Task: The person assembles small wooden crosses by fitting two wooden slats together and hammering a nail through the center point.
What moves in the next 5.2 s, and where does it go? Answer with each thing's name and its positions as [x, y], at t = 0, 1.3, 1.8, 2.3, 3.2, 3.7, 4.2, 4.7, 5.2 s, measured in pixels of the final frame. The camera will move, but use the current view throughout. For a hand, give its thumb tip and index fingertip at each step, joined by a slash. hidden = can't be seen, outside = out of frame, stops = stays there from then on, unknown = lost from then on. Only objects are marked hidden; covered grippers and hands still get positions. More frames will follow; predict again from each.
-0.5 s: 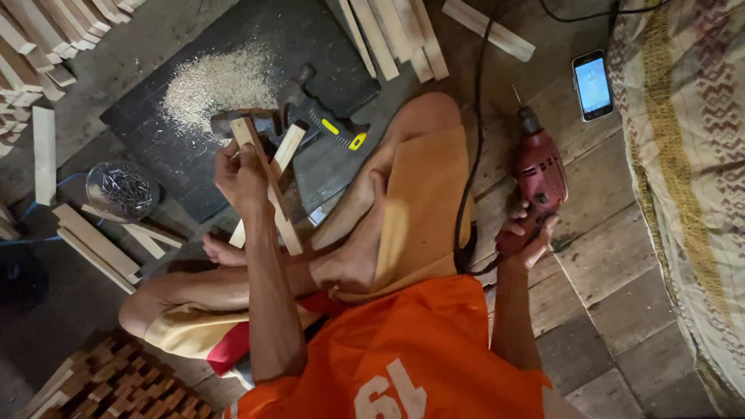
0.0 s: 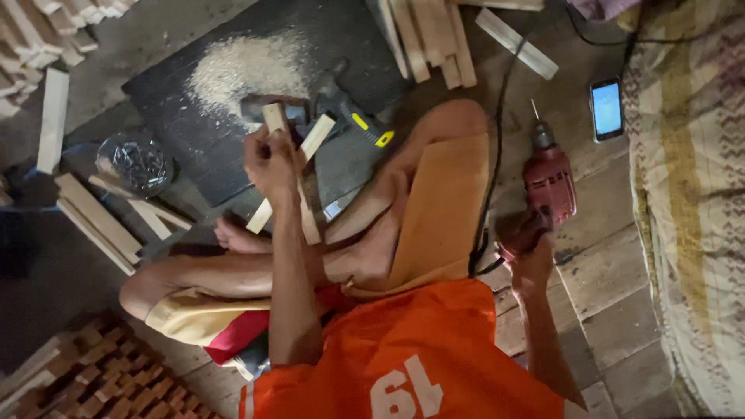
red electric drill: [548, 186] [547, 168] stops
black and yellow hammer: [353, 113] [353, 113] [353, 113] [353, 113] [353, 113] [353, 113] [353, 113] [350, 116] [287, 123]
crossed pair of wooden slats: [293, 172] [278, 175] [273, 170] [272, 182] [278, 174] [274, 180] [277, 179] [271, 179] [268, 179]
left hand: [274, 140]/[267, 131] [263, 134]/[261, 126] [259, 129]/[256, 116] [275, 131]/[272, 128] [269, 142]/[271, 133] [265, 142]/[263, 133] [301, 196]/[272, 195] [291, 198]/[274, 201] [267, 211]/[265, 212]
right hand: [539, 233]/[528, 234] [125, 199]/[111, 190] [121, 182]/[115, 177] [206, 142]/[151, 131] [263, 112]/[260, 107] [264, 131]/[254, 120] [290, 134]/[259, 117] [355, 138]/[358, 104] [302, 153]/[312, 132]

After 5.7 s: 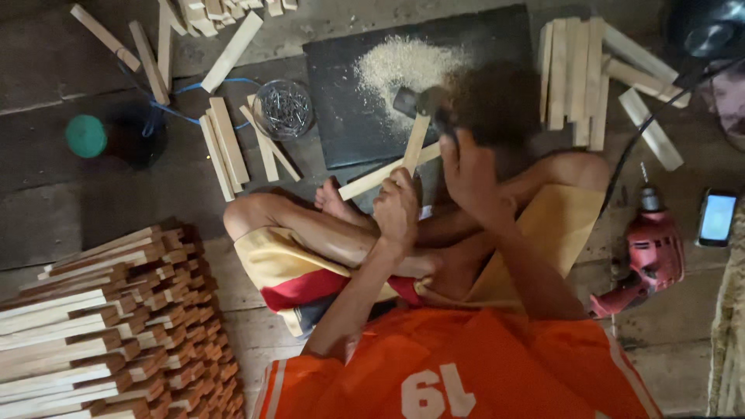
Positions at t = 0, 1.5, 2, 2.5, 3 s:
black and yellow hammer: [445, 121] [482, 132] [480, 118] [461, 128] [459, 146]
left hand: [396, 186]/[394, 185] [404, 183]/[405, 196] stops
right hand: [445, 147]/[455, 139] [476, 154]/[475, 148] [469, 138]/[467, 164] [461, 151]/[458, 175] [474, 155]/[464, 167]

